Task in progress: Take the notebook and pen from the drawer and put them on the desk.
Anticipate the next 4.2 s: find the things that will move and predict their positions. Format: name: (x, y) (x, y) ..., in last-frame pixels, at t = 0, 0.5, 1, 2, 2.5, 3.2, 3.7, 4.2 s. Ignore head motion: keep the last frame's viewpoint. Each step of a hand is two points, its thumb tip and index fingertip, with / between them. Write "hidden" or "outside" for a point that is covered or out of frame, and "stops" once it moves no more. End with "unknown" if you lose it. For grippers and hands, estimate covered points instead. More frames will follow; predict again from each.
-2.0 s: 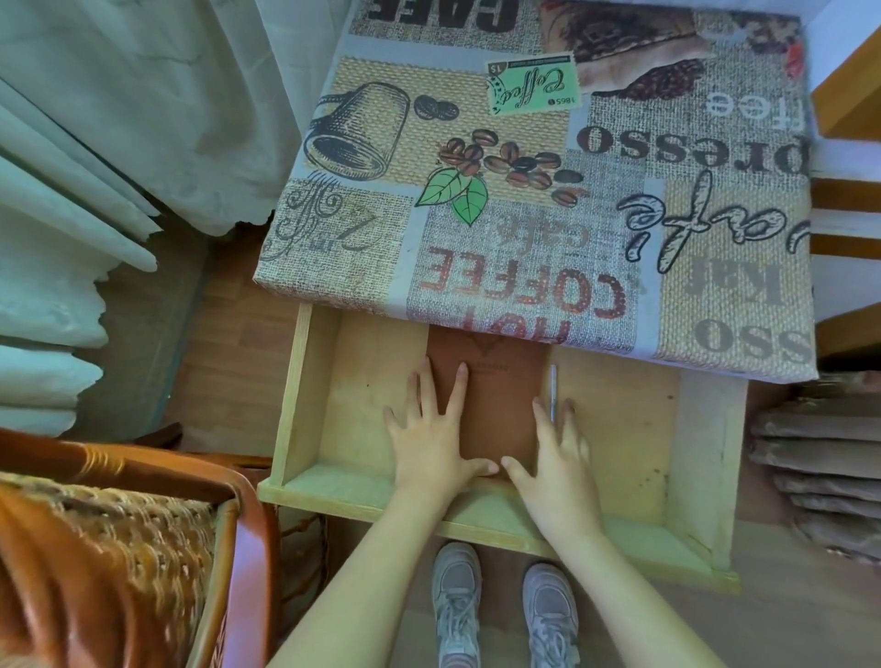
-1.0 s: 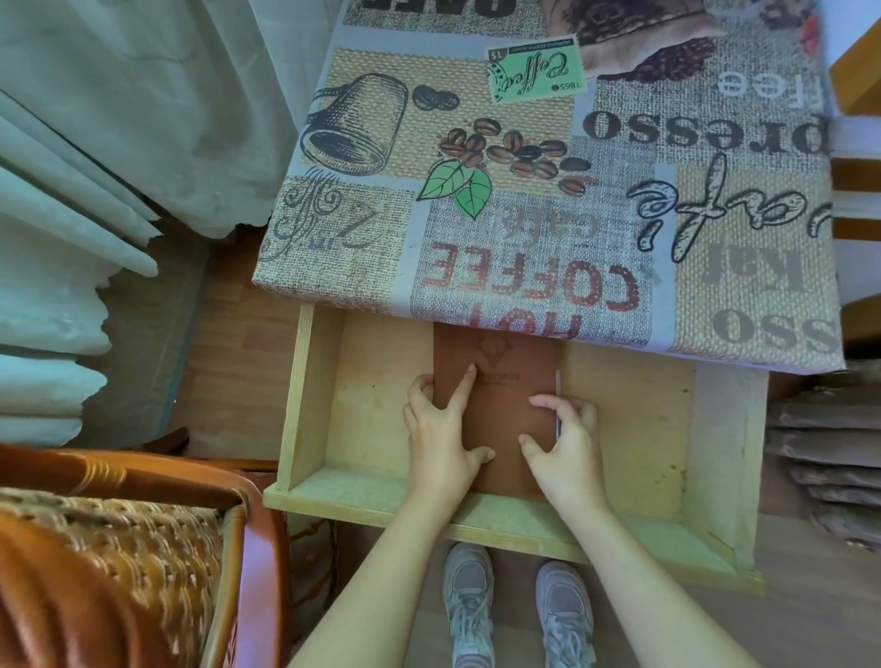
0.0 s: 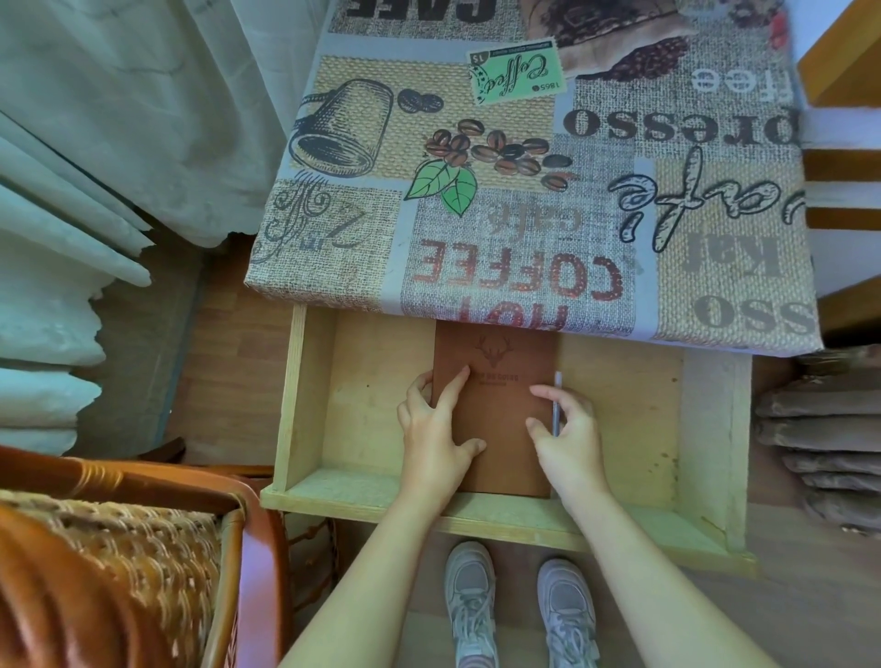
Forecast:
brown notebook with deer emblem: (494, 406) (491, 412) (483, 423) (550, 188) (535, 178) stops
white pen: (557, 408) (559, 410) (576, 408) (656, 171) (606, 173) (602, 199) (600, 214) (600, 214)
left hand: (483, 440)/(465, 364) (479, 430)/(447, 356) (479, 457)/(424, 367) (556, 246)/(495, 113) (543, 216)/(480, 121) (535, 212)/(486, 134) (509, 244)/(484, 192) (523, 437)/(500, 374)
right hand: (529, 421)/(527, 391) (548, 428)/(521, 397) (562, 430)/(529, 388) (641, 211)/(608, 151) (557, 201)/(577, 150) (546, 187)/(598, 134) (534, 263)/(558, 211) (526, 354)/(534, 293)

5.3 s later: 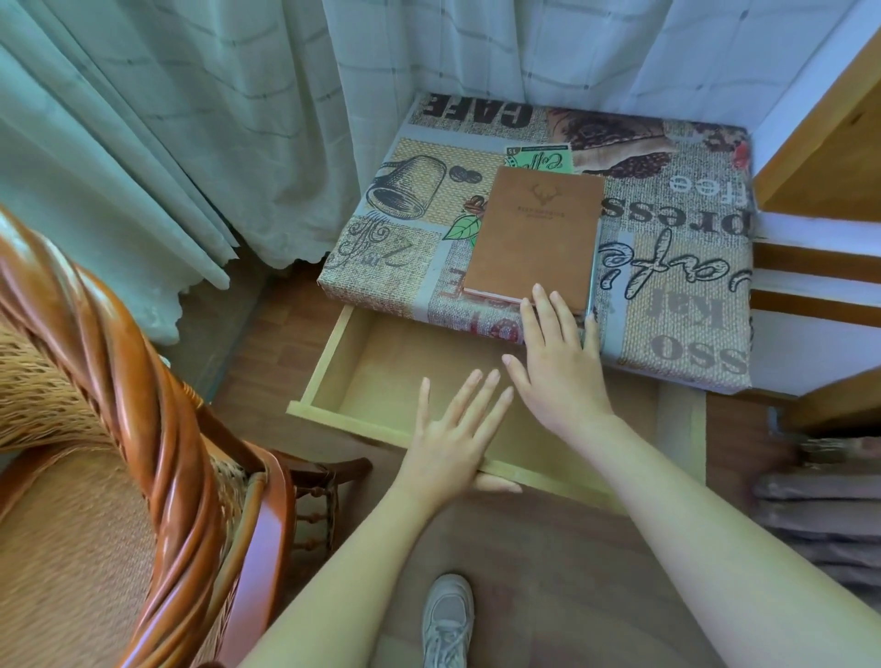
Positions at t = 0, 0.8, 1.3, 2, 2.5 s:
left hand: (521, 486)/(498, 389) (513, 355)/(528, 301) (545, 253)/(522, 205) (538, 255)/(505, 200) (545, 264)/(510, 203)
right hand: (508, 352)/(531, 298) (560, 317)/(566, 289) (579, 271)/(596, 246) (572, 261)/(588, 238) (588, 263)/(589, 246)

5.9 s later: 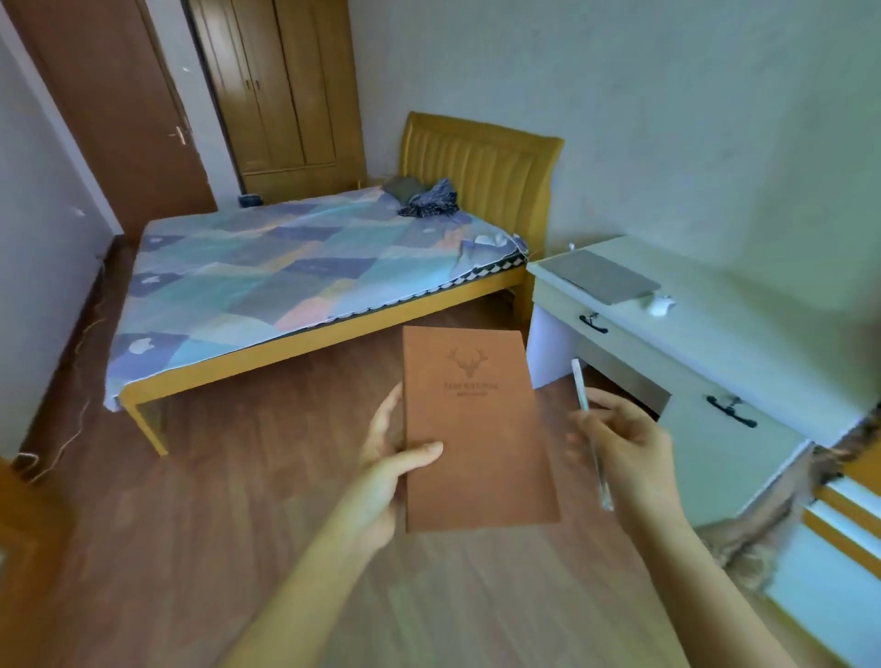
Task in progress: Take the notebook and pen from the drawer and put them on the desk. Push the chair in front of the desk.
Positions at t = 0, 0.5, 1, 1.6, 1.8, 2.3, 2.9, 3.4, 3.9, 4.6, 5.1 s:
brown notebook with deer emblem: (475, 427) (570, 316) (614, 265) (691, 291) (707, 309) (706, 325) stops
white pen: (591, 434) (625, 325) (671, 279) (731, 302) (745, 326) (747, 342) (734, 341) stops
right hand: (582, 418)/(577, 396) (621, 312)/(622, 303) (671, 270)/(676, 264) (734, 298)/(742, 295) (746, 322)/(753, 321) (746, 339)/(752, 336) (739, 343)/(744, 341) (743, 298)/(748, 297) (733, 270)/(752, 266) (853, 436)/outside outside

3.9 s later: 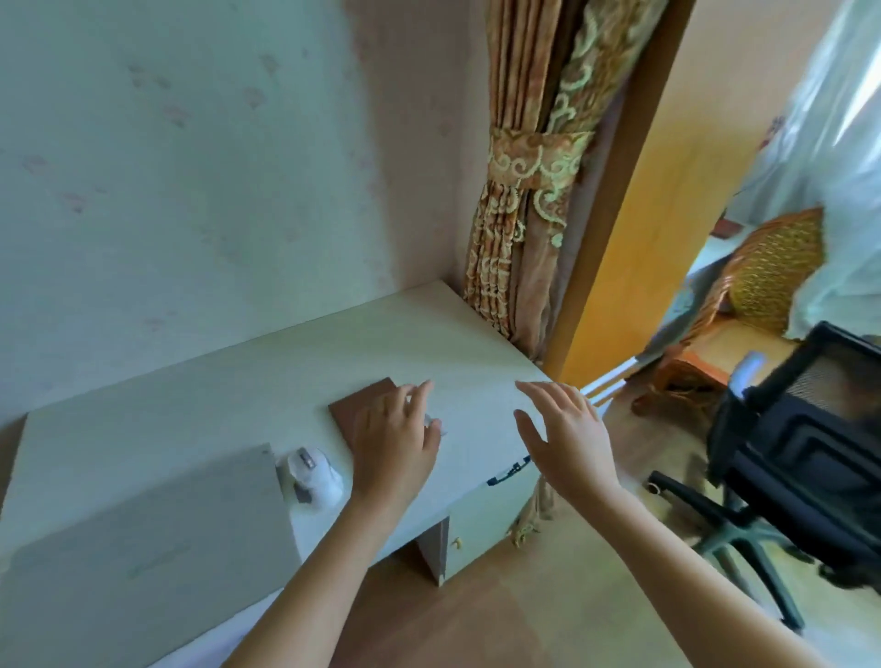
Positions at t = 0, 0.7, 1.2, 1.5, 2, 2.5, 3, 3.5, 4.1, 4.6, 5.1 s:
black office chair: (805, 455) (805, 455) (805, 455) (840, 475) (826, 482) (808, 529) (781, 604) outside outside outside outside
left hand: (432, 424)/(425, 389) outside outside outside outside outside outside outside outside outside outside
right hand: (520, 413)/(521, 386) outside outside outside outside outside outside outside outside outside outside

